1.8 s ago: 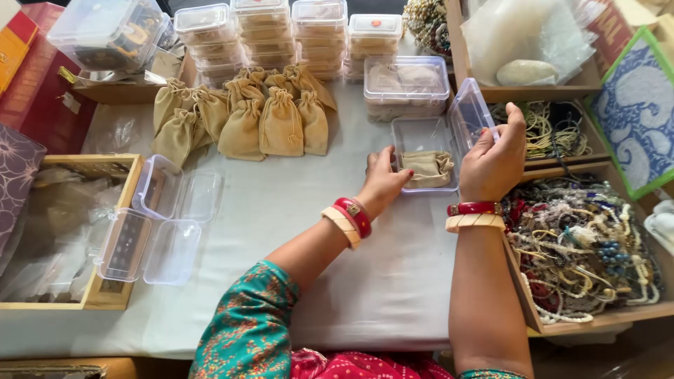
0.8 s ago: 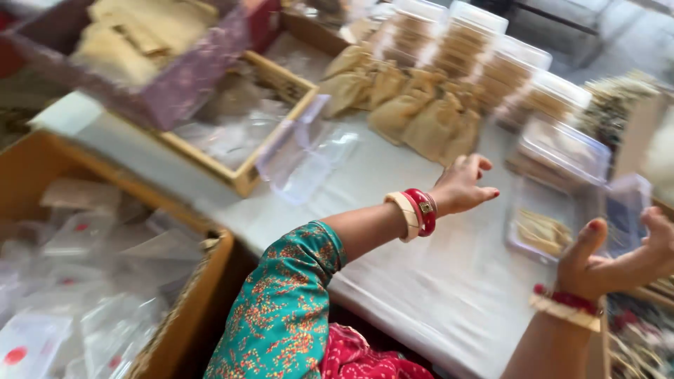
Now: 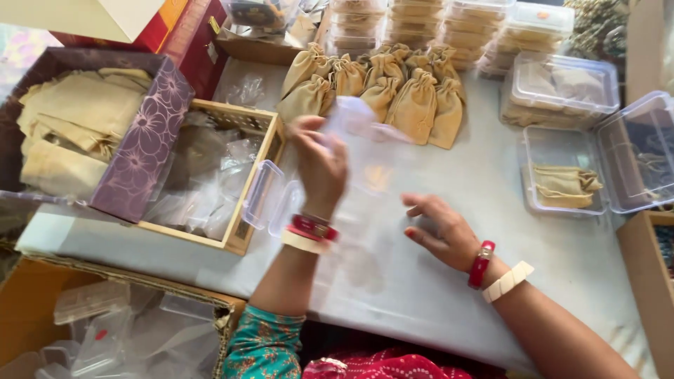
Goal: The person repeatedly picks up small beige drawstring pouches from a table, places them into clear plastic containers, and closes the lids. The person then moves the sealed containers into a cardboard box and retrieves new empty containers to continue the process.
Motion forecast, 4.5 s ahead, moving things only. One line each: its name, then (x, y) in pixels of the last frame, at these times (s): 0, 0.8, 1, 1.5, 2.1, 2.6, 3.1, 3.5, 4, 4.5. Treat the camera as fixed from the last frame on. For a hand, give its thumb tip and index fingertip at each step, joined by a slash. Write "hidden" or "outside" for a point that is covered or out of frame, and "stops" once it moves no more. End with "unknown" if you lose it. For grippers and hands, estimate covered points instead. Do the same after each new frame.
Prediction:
small clear hinged plastic box: (363, 142) (406, 192) (431, 185) (417, 185) (391, 178) (399, 173) stops
beige drawstring pouch: (412, 108) (412, 108) (412, 108) (412, 108) (422, 118) (385, 171) (404, 184) (408, 185) (408, 190) (410, 173)
left hand: (332, 136)/(315, 119) (409, 203)/(393, 158) (421, 197)/(393, 157) (398, 171)/(386, 152) (370, 164)/(356, 154) (392, 185)/(395, 165) (398, 186)/(386, 175) (386, 181)/(387, 177) (386, 180)/(384, 171) (392, 188)/(389, 166)
right hand: (405, 234)/(401, 204) (405, 231)/(443, 162) (453, 190)/(448, 171) (451, 177)/(461, 140) (456, 97)/(466, 90) (419, 169)/(447, 124) (423, 188)/(425, 176) (422, 176)/(432, 162) (405, 213)/(409, 170) (421, 184)/(419, 165)

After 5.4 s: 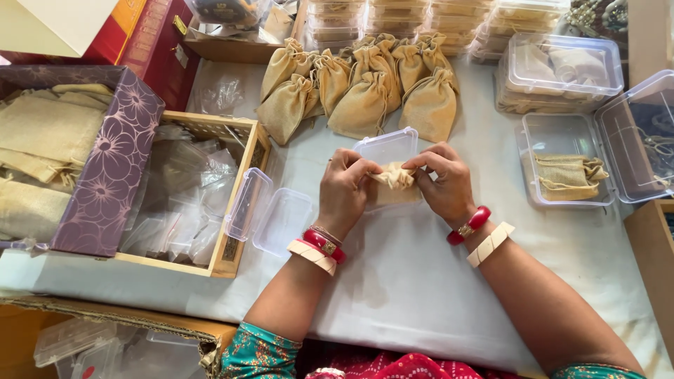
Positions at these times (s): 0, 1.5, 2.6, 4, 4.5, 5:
small clear hinged plastic box: (388, 168) (388, 168) (388, 168) (388, 168) (388, 168) (402, 177)
left hand: (373, 178)/(377, 168) (366, 183)/(374, 174) (375, 175)/(377, 169) (390, 196)/(394, 177) (384, 186)/(378, 170) (390, 225)/(392, 159)
right hand: (412, 170)/(407, 164) (424, 179)/(418, 169) (405, 185)/(399, 176) (417, 185)/(405, 178) (410, 181)/(413, 164) (414, 178)/(418, 166)

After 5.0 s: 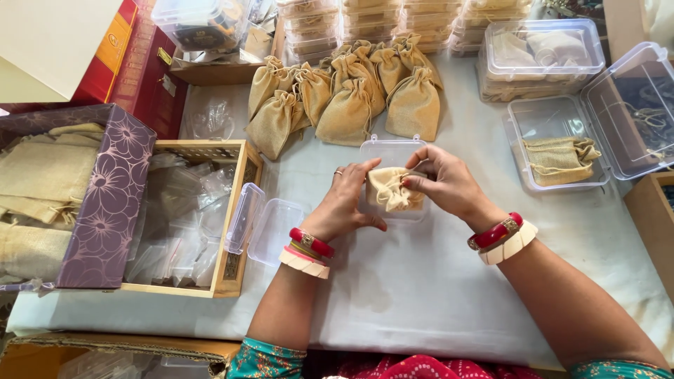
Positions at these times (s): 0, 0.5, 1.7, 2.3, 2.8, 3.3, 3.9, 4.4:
small clear hinged plastic box: (394, 179) (392, 173) (393, 174) (396, 196) (387, 207) (388, 207) (384, 199) (447, 1)
beige drawstring pouch: (395, 189) (390, 199) (386, 196) (396, 201) (388, 207) (389, 206) (386, 198) (450, 3)
left hand: (387, 228)/(381, 163) (393, 231)/(388, 180) (384, 213)/(389, 177) (382, 213)/(357, 168) (371, 232)/(372, 199) (376, 234)/(369, 205) (340, 174)/(336, 153) (356, 178)/(345, 165)
right hand: (405, 179)/(409, 167) (402, 196)/(400, 186) (402, 210)/(400, 206) (440, 158)/(424, 168) (419, 234)/(398, 220) (412, 232)/(411, 210) (399, 227)/(388, 164) (454, 35)/outside

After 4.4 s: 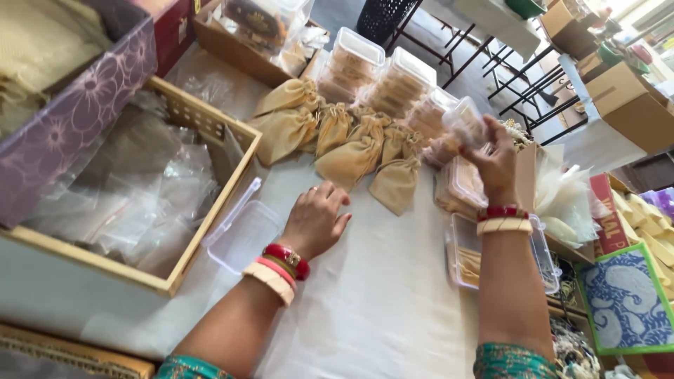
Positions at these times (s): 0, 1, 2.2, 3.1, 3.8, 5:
small clear hinged plastic box: (465, 124) (462, 91) (462, 91) (462, 91) (462, 91) hidden
small clear hinged plastic box: (242, 232) (242, 232) (401, 250) (436, 242) stops
beige drawstring pouch: (465, 126) (460, 97) (460, 97) (460, 97) hidden hidden
beige drawstring pouch: (349, 160) (349, 160) (349, 160) (354, 154) (435, 297) (432, 268)
left hand: (348, 217)/(344, 201) (345, 215)/(347, 204) (364, 230)/(366, 213) (352, 162)/(345, 147) (433, 266)/(441, 267) (427, 261)/(438, 245)
right hand: (458, 147)/(484, 116) (463, 99)/(480, 82) (401, 284)/(401, 282) (452, 264)/(457, 249) (480, 296)/(484, 262) (450, 273)/(454, 272)

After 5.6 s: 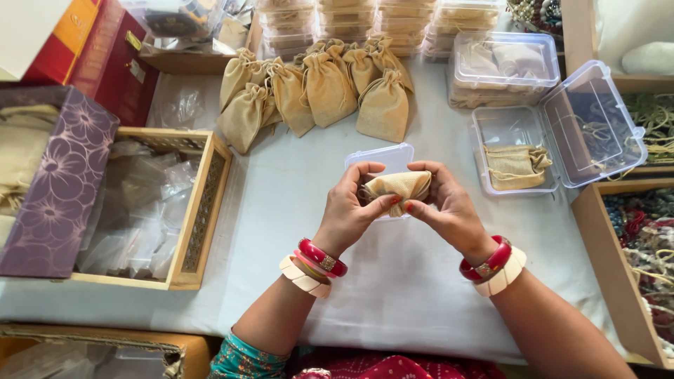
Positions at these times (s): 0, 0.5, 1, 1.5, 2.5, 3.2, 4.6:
small clear hinged plastic box: (380, 168) (380, 168) (380, 182) (383, 178) (388, 185) stops
beige drawstring pouch: (397, 189) (386, 198) (392, 198) (386, 201) (387, 200) (386, 205) (379, 207)
left hand: (393, 196)/(383, 171) (382, 196)/(367, 180) (369, 196)/(368, 197) (380, 201)/(379, 193) (375, 206)/(362, 186) (376, 212)/(379, 206) (369, 185)/(382, 177)
right hand: (409, 203)/(411, 168) (410, 200)/(416, 178) (409, 195)/(401, 177) (397, 206)/(391, 191) (421, 187)/(428, 181) (395, 192)/(399, 188) (395, 206)/(381, 197)

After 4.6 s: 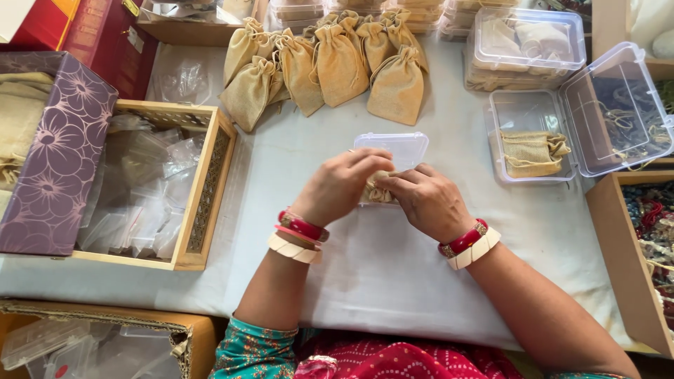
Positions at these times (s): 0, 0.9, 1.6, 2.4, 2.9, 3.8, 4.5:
small clear hinged plastic box: (390, 166) (390, 171) (388, 187) (389, 186) (389, 189) (377, 192) (332, 24)
beige drawstring pouch: (379, 191) (388, 189) (390, 190) (389, 186) (388, 189) (377, 192) (331, 24)
left hand: (370, 168)/(384, 160) (380, 183)/(389, 137) (373, 176)/(370, 164) (371, 204)/(375, 161) (369, 219)/(375, 165) (362, 171)/(351, 134) (323, 126)/(314, 117)
right hand: (396, 190)/(381, 180) (420, 186)/(393, 178) (417, 187)/(412, 176) (408, 214)/(411, 204) (402, 218)/(413, 181) (396, 237)/(394, 161) (350, 51)/outside

